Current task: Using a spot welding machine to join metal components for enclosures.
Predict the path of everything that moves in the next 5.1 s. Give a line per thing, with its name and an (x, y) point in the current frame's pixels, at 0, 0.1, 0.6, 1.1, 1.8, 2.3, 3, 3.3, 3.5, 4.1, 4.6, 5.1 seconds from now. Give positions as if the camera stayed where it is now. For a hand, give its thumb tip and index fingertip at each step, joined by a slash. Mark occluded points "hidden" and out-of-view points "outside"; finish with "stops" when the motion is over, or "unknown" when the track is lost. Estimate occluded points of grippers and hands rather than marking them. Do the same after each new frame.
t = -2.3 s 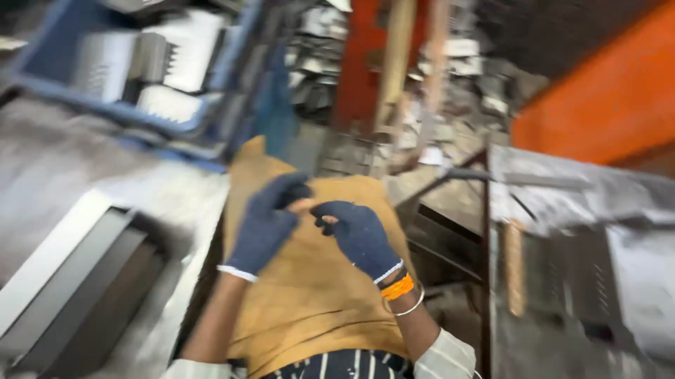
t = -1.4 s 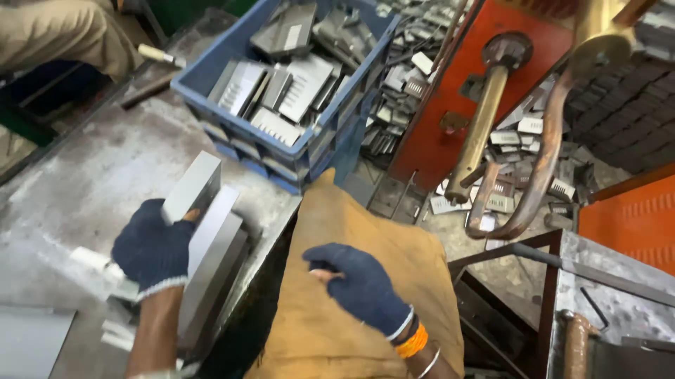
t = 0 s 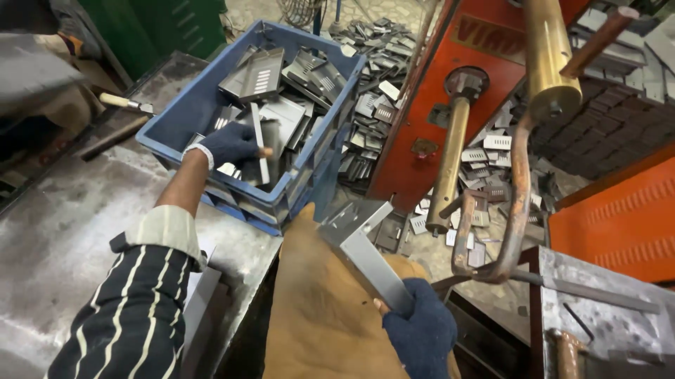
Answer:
grey sheet-metal enclosure chassis: (371, 263) (373, 256) (611, 271) (553, 291) (536, 298) (562, 279) (567, 237) (565, 236) (561, 234) (573, 236) (570, 238) (577, 256)
small louvred metal end panel: (262, 142) (260, 130) (320, 222) (372, 293) (415, 293) (428, 271) (440, 222) (440, 216) (441, 215) (445, 216) (448, 226) (446, 283)
left hand: (269, 154)/(260, 152) (268, 137)/(263, 139) (308, 228)/(330, 227) (367, 260)/(408, 255) (414, 244)/(424, 260) (473, 322)/(426, 236) (480, 260)/(441, 197) (478, 259)/(438, 196) (470, 278)/(437, 198) (477, 300)/(443, 195) (470, 308)/(446, 203) (423, 238)/(415, 214)
right hand: (378, 303)/(401, 292) (377, 301)/(405, 290) outside (563, 317)/(529, 283) (501, 340)/(513, 310) (514, 323)/(526, 291) (525, 269)/(516, 248) (527, 266)/(519, 248) (525, 274)/(518, 267) (532, 271)/(531, 245) (521, 282)/(518, 275) (563, 305)/(552, 269)

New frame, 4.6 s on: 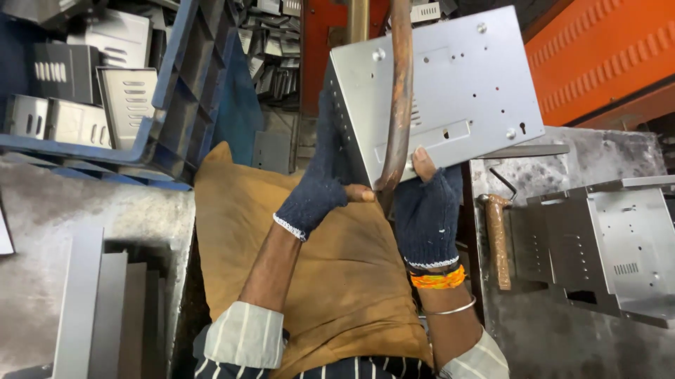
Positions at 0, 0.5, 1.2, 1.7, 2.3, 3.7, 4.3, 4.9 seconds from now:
grey sheet-metal enclosure chassis: (435, 93) (435, 112) (452, 111) (450, 97) (411, 80) (381, 84) (436, 152) (459, 142)
small louvred metal end panel: (348, 121) (362, 181) (408, 204) (417, 192) hidden (361, 184) (352, 150) (356, 160)
left hand: (372, 201)/(328, 95) (312, 143)/(307, 118) (360, 168)/(374, 151) (359, 171)/(373, 147) (389, 180)/(377, 151) (310, 169)/(302, 145) (373, 164)/(349, 100) (375, 182)/(356, 102)
right hand: (421, 158)/(419, 151) (451, 170)/(443, 134) (473, 146)/(476, 118) (476, 128)/(469, 97) (453, 89)/(444, 72) (429, 109)/(417, 88) (409, 129)/(409, 142) (404, 143)/(418, 156)

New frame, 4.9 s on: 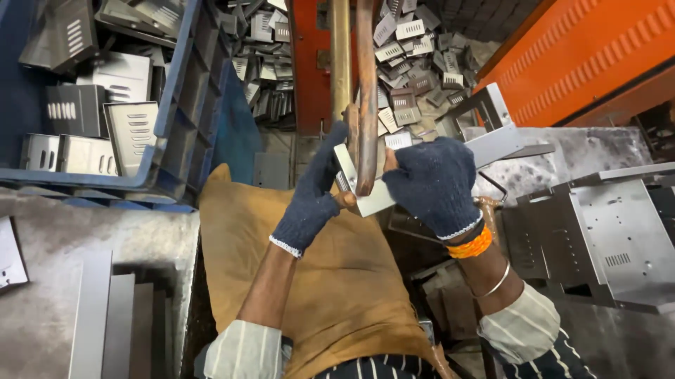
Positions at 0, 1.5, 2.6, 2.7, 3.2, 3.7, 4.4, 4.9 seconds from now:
grey sheet-metal enclosure chassis: (438, 158) (292, 154) (306, 138) (306, 134) (353, 270) outside (620, 237) (620, 237)
small louvred metal end panel: (344, 181) (384, 181) (389, 174) (390, 174) (434, 250) (606, 226) (612, 239) (612, 239)
grey sheet-metal enclosure chassis: (90, 314) (90, 314) (90, 314) (90, 314) hidden hidden hidden (18, 366)
left hand: (362, 200)/(340, 127) (351, 158)/(313, 162) (350, 147)/(337, 142) (351, 148)/(338, 145) (437, 263)/(416, 270) (565, 309)/(578, 290) (471, 247)/(486, 237) (130, 281)/(56, 267)
right hand: (386, 162)/(401, 174) (366, 207)/(394, 146) (393, 180)/(399, 132) (395, 179)/(404, 128) (456, 206)/(433, 231) (640, 230)/outside (525, 208)/(531, 203) (260, 266)/(265, 261)

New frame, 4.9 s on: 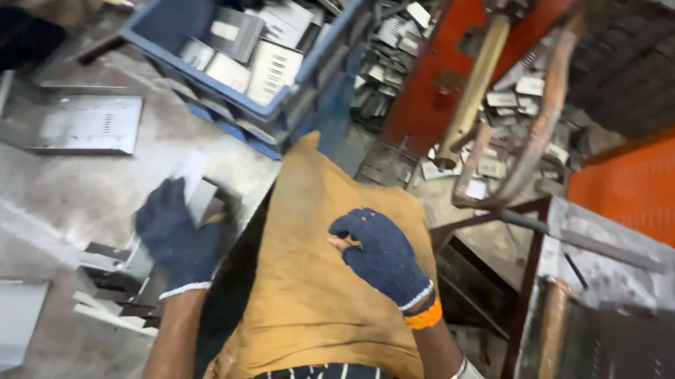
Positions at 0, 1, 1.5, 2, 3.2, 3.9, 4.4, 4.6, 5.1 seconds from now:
grey sheet-metal enclosure chassis: (169, 226) (325, 205) (338, 186) (495, 164) (493, 219) (520, 185) (535, 163) stops
small louvred metal end panel: (273, 72) (273, 72) (248, 79) (241, 154) (405, 232) (430, 196) (450, 162) (447, 162) (453, 160)
left hand: (220, 213)/(179, 178) (247, 112)/(232, 100) (239, 81)/(225, 72) (210, 156)/(252, 129) (388, 204)/(395, 228) (439, 264)/(411, 167) (454, 238)/(428, 136) (448, 238)/(426, 136) (447, 239)/(434, 130)
right hand: (331, 241)/(336, 237) (348, 242)/(363, 227) (343, 239)/(368, 228) (408, 244)/(429, 227) (471, 267)/(486, 242) (498, 226)/(508, 200) (507, 206)/(509, 185) (506, 204)/(512, 183) (506, 211)/(498, 199)

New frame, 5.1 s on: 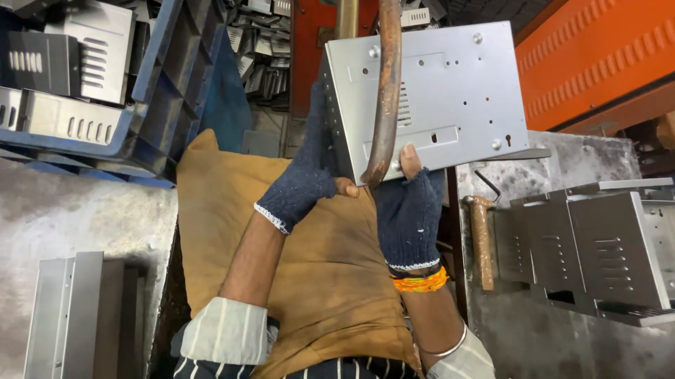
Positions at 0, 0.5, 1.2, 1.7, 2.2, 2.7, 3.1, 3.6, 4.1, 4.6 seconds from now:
grey sheet-metal enclosure chassis: (424, 102) (427, 102) (427, 99) (434, 110) (413, 133) (432, 108) (435, 103) (411, 83) (402, 81) (381, 96)
small louvred metal end panel: (337, 116) (338, 116) (339, 116) (345, 136) (373, 207) (395, 201) (404, 201) hidden hidden hidden
left hand: (360, 200)/(320, 81) (361, 177)/(322, 86) (362, 170)/(323, 87) (365, 183)/(326, 104) (320, 163)/(335, 124) (342, 165)/(353, 155) (346, 170)/(356, 160) (364, 184)/(359, 142) (360, 191)/(357, 150) (325, 193)/(312, 144)
right hand: (412, 155)/(403, 143) (416, 152)/(416, 124) (417, 152)/(415, 127) (418, 159)/(429, 126) (454, 167)/(433, 141) (455, 147)/(457, 119) (458, 142)/(465, 107) (454, 99)/(441, 79) (447, 95)/(431, 75) (425, 115)/(416, 85)

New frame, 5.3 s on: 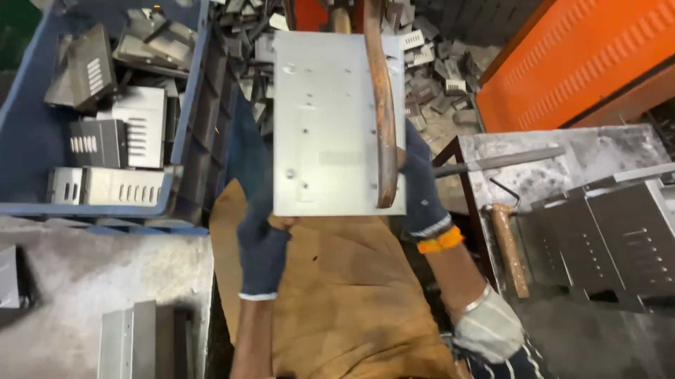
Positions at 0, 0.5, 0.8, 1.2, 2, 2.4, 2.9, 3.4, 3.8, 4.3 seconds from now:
grey sheet-metal enclosure chassis: (340, 124) (388, 207) (421, 169) (428, 165) (422, 188) (351, 245) (278, 168) (284, 154) (295, 149) (301, 214)
small louvred metal end panel: hidden (339, 184) (339, 184) (340, 184) (336, 212) (378, 245) (373, 186) (377, 183) (385, 177) (390, 224)
left hand: (295, 213)/(285, 186) (355, 185)/(327, 146) (359, 202)/(331, 139) (356, 209)/(337, 133) (290, 179)/(328, 165) (298, 230)/(293, 260) (326, 159)/(295, 168) (323, 165)/(310, 159) (343, 153)/(323, 149) (345, 199)/(324, 209)
right hand: (386, 140)/(383, 118) (393, 181)/(392, 182) (382, 156)/(403, 177) (383, 160)/(398, 176) (381, 181)/(402, 197) (435, 228)/(430, 206) (353, 210)/(374, 144) (367, 208)/(378, 154) (384, 172)/(391, 129) (385, 240)/(407, 175)

